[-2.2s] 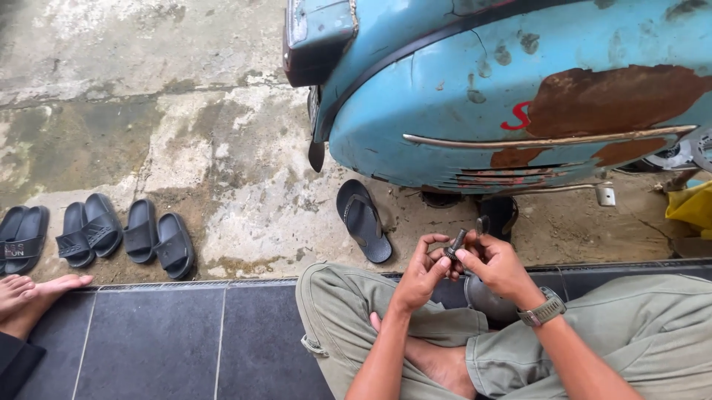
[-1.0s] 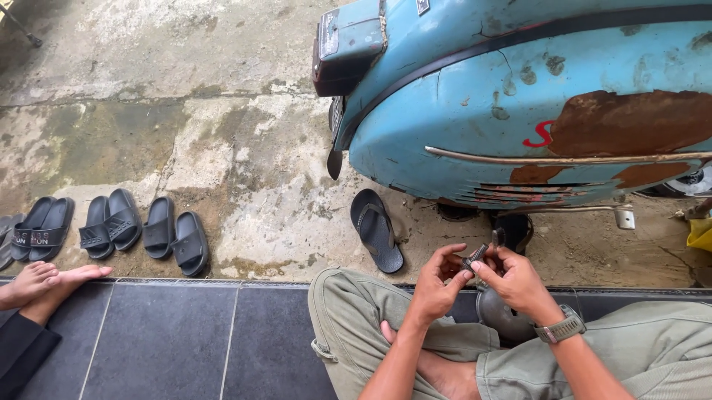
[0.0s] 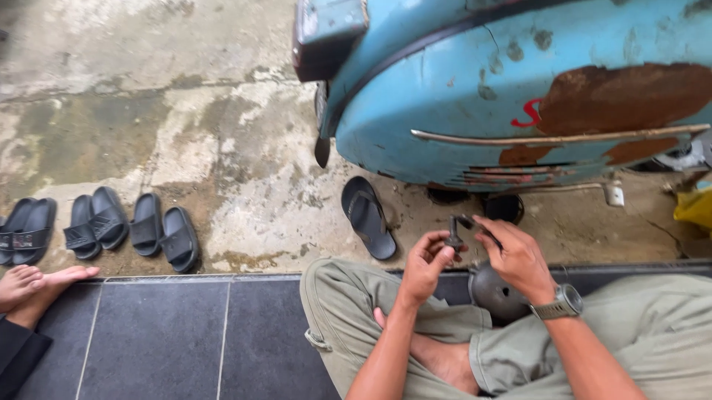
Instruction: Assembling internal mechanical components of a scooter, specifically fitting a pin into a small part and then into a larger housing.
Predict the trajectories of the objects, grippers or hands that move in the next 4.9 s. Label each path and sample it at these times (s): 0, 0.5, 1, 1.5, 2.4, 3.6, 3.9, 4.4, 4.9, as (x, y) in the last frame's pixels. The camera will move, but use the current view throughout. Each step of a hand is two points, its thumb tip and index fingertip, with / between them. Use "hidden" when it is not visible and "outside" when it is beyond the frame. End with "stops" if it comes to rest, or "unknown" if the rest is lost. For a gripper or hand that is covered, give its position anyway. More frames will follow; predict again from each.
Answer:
left hand: (451, 250)/(449, 234) (447, 248)/(447, 232) (445, 249)/(447, 232) (447, 249)/(450, 233) (444, 249)/(442, 230) (439, 249)/(445, 231) (443, 251)/(446, 233) (433, 247)/(439, 229) (433, 249)/(442, 234)

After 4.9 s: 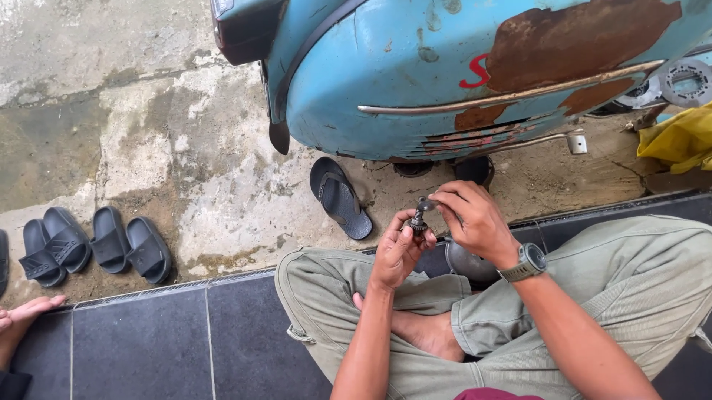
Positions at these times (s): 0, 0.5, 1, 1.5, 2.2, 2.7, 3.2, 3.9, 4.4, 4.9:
small dark grease brush: (434, 204) (437, 195) (434, 203) (434, 194) (434, 195) (431, 203) (451, 191) (452, 212) (442, 226) (446, 215)
left hand: (406, 228)/(414, 210) (405, 228)/(413, 210) (403, 226)/(413, 210) (403, 228)/(410, 210) (411, 225)/(409, 207) (419, 227)/(406, 206) (427, 229)/(403, 203) (413, 223)/(411, 214) (412, 219)/(412, 212) (408, 217)/(407, 210)
right hand: (439, 203)/(431, 198) (444, 197)/(442, 194) (436, 204)/(430, 198) (442, 196)/(441, 192) (440, 196)/(440, 192) (434, 201)/(430, 197) (430, 221)/(424, 208) (425, 223)/(421, 210) (426, 224)/(421, 212) (428, 218)/(427, 205)

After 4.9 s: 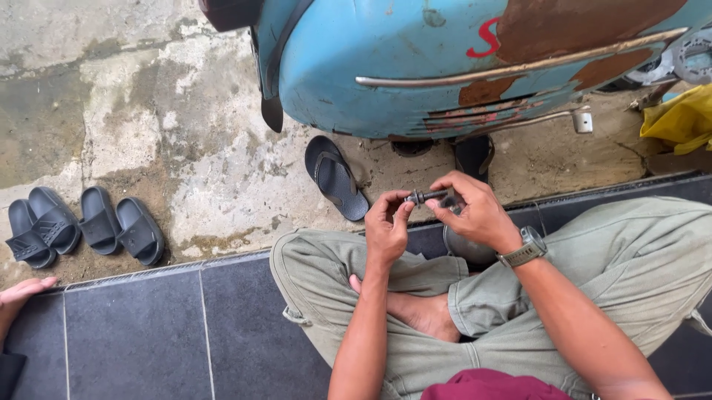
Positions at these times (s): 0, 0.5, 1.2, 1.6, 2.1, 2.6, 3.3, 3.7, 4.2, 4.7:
small hex nut: (422, 197) (423, 197) (425, 194) (423, 195) (427, 194) (431, 194) (436, 196) stops

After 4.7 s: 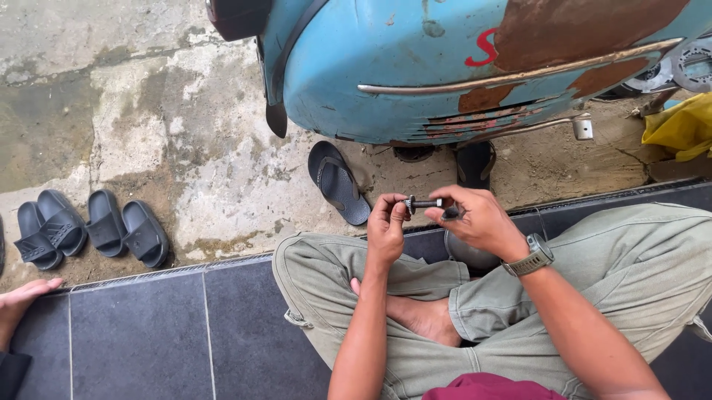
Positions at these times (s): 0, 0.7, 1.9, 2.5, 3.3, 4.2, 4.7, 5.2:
threaded metal pin: (422, 203) (418, 201) (420, 201) (404, 200) (428, 203) (452, 187) (468, 184) (476, 182)
small dark grease brush: (453, 211) (453, 208) (458, 211) (475, 189) (466, 191) (491, 179) (507, 177) (518, 174)
toothed metal washer: (411, 204) (408, 202) (406, 201) (394, 203) (429, 208) (457, 191) (470, 189) (479, 186)
left hand: (402, 203)/(408, 200) (401, 201)/(406, 196) (399, 201)/(404, 195) (385, 202)/(390, 196) (422, 210)/(428, 203) (448, 208)/(443, 199) (471, 224)/(448, 220) (462, 217)/(449, 204)
right hand: (433, 215)/(430, 199) (436, 205)/(430, 202) (436, 209)/(429, 197) (474, 200)/(470, 198) (430, 227)/(427, 194) (458, 203)/(459, 184) (474, 199)/(472, 181) (482, 197)/(480, 178)

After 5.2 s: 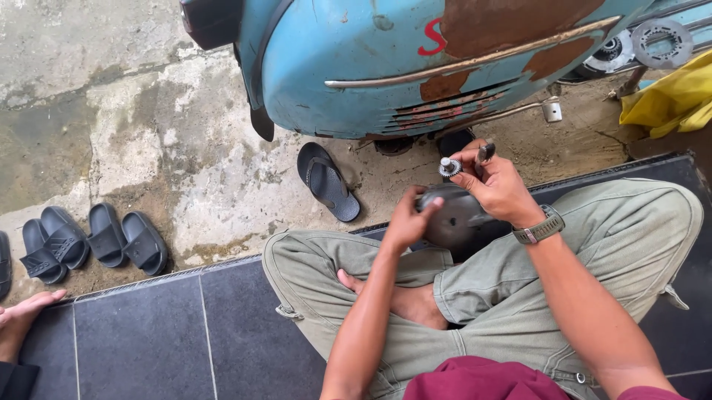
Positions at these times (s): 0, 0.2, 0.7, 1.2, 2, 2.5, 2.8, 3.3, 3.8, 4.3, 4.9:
threaded metal pin: (447, 164) (455, 162) (438, 170) (414, 183) (401, 189) (398, 191) (406, 198) (376, 227) (380, 219) (411, 195) (413, 195)
small dark grease brush: (485, 153) (493, 150) (473, 157) (447, 172) (436, 179) (434, 174) (444, 180) (412, 216) (437, 181) (411, 245) hidden
round grey metal housing: (449, 217) (407, 206) (384, 201) (385, 213) (427, 253) (423, 240) (361, 233) (364, 232) (398, 208) (420, 200) (426, 195)
toothed metal washer: (451, 168) (456, 164) (440, 173) (420, 185) (409, 193) (389, 188) (358, 188) (368, 185) (367, 184) (364, 186) (405, 194)
left hand: (442, 201)/(430, 191) (387, 192)/(383, 185) (347, 190)/(368, 183) (351, 187)/(376, 188) (411, 205)/(410, 180) (391, 201)/(406, 181) (363, 194)/(387, 178) (356, 186)/(376, 178) (357, 187)/(378, 186) (370, 195)/(364, 179) (418, 205)/(402, 179)
right hand: (454, 178)/(451, 160) (459, 173)/(455, 156) (443, 182)/(440, 167) (424, 194)/(419, 178) (425, 199)/(420, 205) (415, 201)/(410, 203) (418, 211)/(412, 209) (395, 230)/(388, 222) (419, 213)/(411, 213) (423, 205)/(413, 201) (432, 194)/(419, 185)

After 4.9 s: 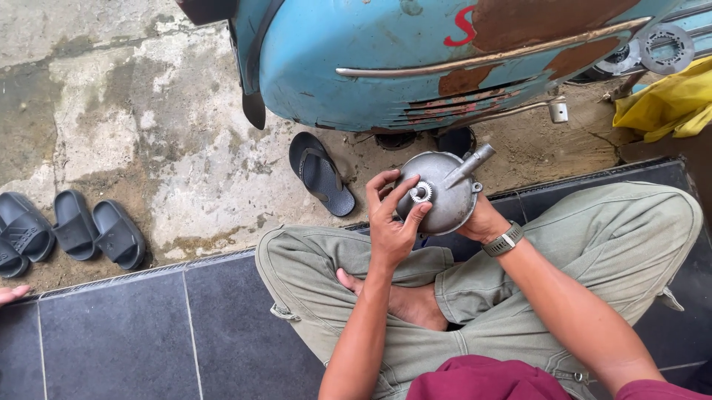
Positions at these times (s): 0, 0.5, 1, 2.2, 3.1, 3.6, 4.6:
threaded metal pin: (421, 192) (427, 193) (433, 200) (450, 180) (448, 155) (467, 122) (471, 47)
small dark grease brush: hidden hidden hidden (574, 169) (504, 158) (530, 159) (558, 45)
round grey metal housing: (436, 193) (441, 190) (443, 196) (416, 168) (399, 153) (407, 120) (402, 51)
toothed metal washer: (421, 192) (430, 194) (437, 199) (436, 174) (428, 156) (442, 121) (444, 52)
small hex nut: hidden hidden hidden (484, 176) (468, 158) (495, 119) (505, 45)
left hand: (433, 204)/(418, 176) (419, 199)/(415, 183) (426, 202)/(416, 187) (438, 187)/(397, 171) (432, 164)/(381, 159) (443, 147)/(381, 129) (448, 75)/(375, 70)
right hand: (440, 192)/(426, 182) (450, 185)/(436, 170) (468, 182)/(453, 161) (489, 189)/(489, 160) (484, 164)/(480, 145) (545, 167)/(496, 107) (515, 86)/(511, 28)

